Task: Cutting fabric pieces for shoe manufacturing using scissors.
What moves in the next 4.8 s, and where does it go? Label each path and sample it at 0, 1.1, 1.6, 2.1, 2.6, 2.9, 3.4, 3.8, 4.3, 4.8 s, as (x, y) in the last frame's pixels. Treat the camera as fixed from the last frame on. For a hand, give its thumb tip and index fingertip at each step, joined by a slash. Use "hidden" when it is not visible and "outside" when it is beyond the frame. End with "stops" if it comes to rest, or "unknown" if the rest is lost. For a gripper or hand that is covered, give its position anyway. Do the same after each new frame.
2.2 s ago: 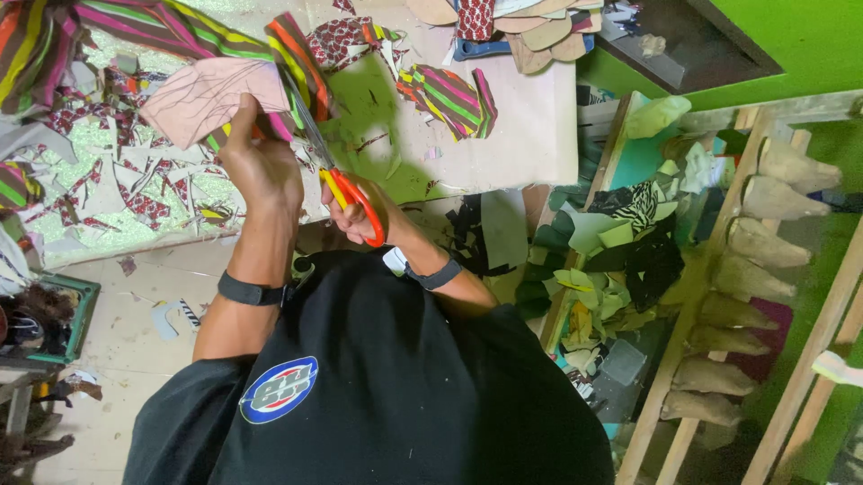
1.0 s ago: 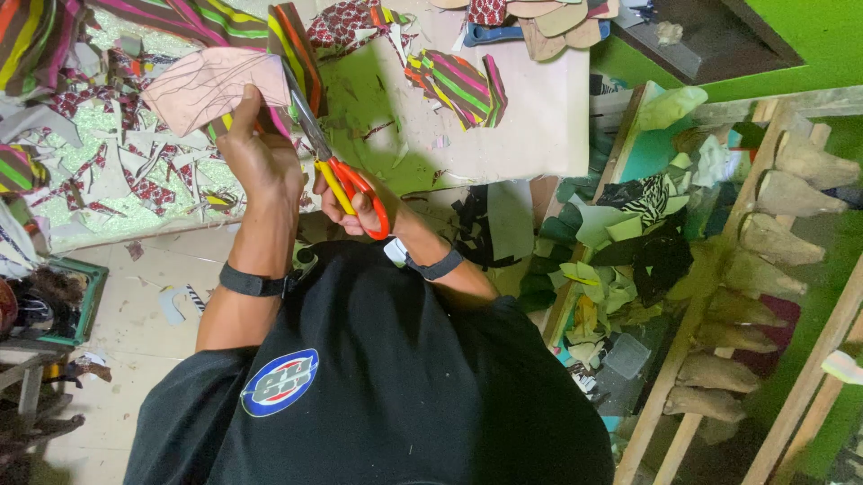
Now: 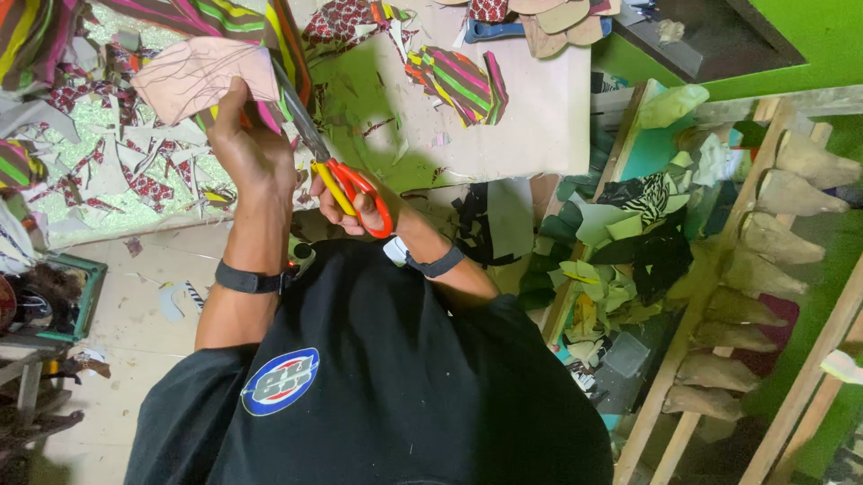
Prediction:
pink paper pattern template: (205, 75) (220, 79) (213, 77) (225, 74) (233, 78) (236, 76) (239, 74) (252, 78) (256, 58) (235, 64)
long multicolored striped fabric: (249, 27) (259, 32) (262, 35) (265, 38) (272, 41) (275, 41) (275, 41) (289, 49) (292, 38) (279, 39)
left hand: (234, 84)/(235, 71) (246, 89)/(240, 83) (231, 91)/(231, 105) (231, 92)/(240, 89) (239, 98)/(246, 98) (242, 99)/(247, 102) (252, 102)/(252, 110) (265, 112)/(265, 118) stops

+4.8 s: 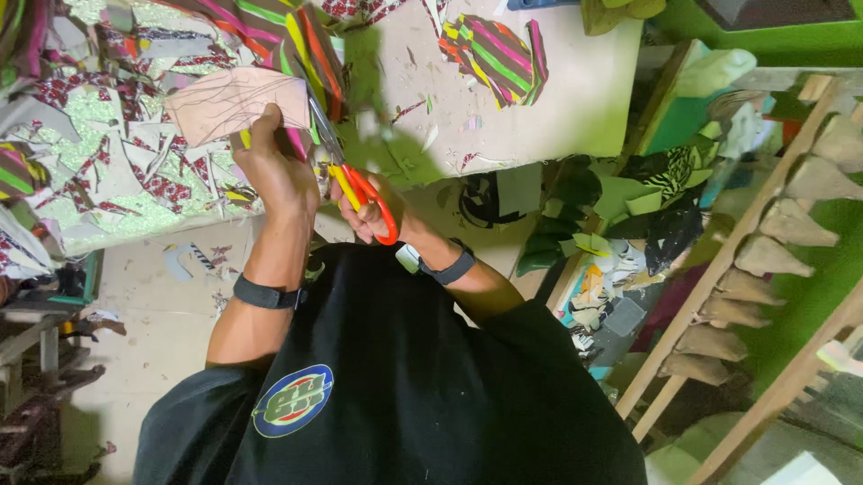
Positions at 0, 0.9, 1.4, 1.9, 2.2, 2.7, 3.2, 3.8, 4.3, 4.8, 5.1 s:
orange and yellow scissors: (341, 166) (375, 214) (395, 196) (366, 227) (358, 238) (369, 256) (381, 252) (397, 255) (371, 221) (354, 204) (380, 203)
pink paper pattern template: (239, 104) (261, 93) (228, 91) stops
long multicolored striped fabric: (283, 43) (325, 115) (336, 124) (305, 138) (288, 128) (269, 146) (275, 139) (248, 150) (228, 151) (219, 163) (244, 166)
left hand: (270, 109)/(269, 118) (258, 105)/(257, 112) (233, 168)/(241, 155) (296, 154)/(308, 149) (289, 151)/(318, 143) (316, 165)/(335, 140) (346, 168)/(341, 137) (332, 187)/(320, 129) (254, 147)/(253, 115) (265, 157)/(242, 129) (280, 168)/(256, 140)
right hand: (374, 213)/(335, 195) (406, 272)/(369, 238) (422, 233)/(389, 217) (399, 279)/(359, 246) (393, 294)/(350, 259) (416, 318)/(361, 275) (434, 310)/(363, 275) (451, 322)/(395, 286) (376, 264)/(374, 245) (386, 252)/(362, 227) (434, 236)/(386, 224)

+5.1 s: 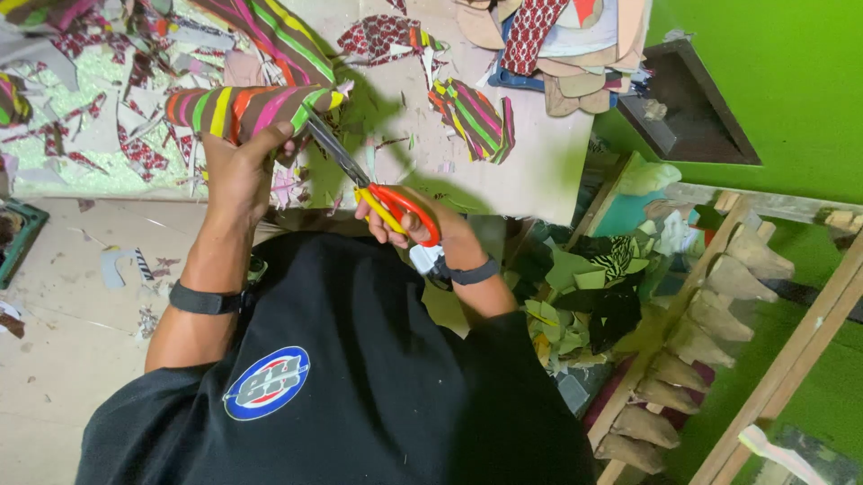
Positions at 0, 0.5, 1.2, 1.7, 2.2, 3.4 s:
orange and yellow scissors: (367, 186) (379, 191) (361, 188) (351, 180) (353, 181) (329, 215)
long multicolored striped fabric: (256, 108) (264, 110) (258, 106) (253, 101) (248, 99) (222, 121)
left hand: (286, 125)/(272, 94) (280, 126)/(272, 102) (276, 137)/(268, 97) (273, 141)/(259, 90) (272, 141)/(259, 101) (227, 174)/(312, 109)
right hand: (413, 220)/(363, 214) (438, 218)/(376, 223) (424, 208)/(361, 221) (408, 204)/(352, 210) (409, 211)/(365, 216) (369, 273)/(333, 246)

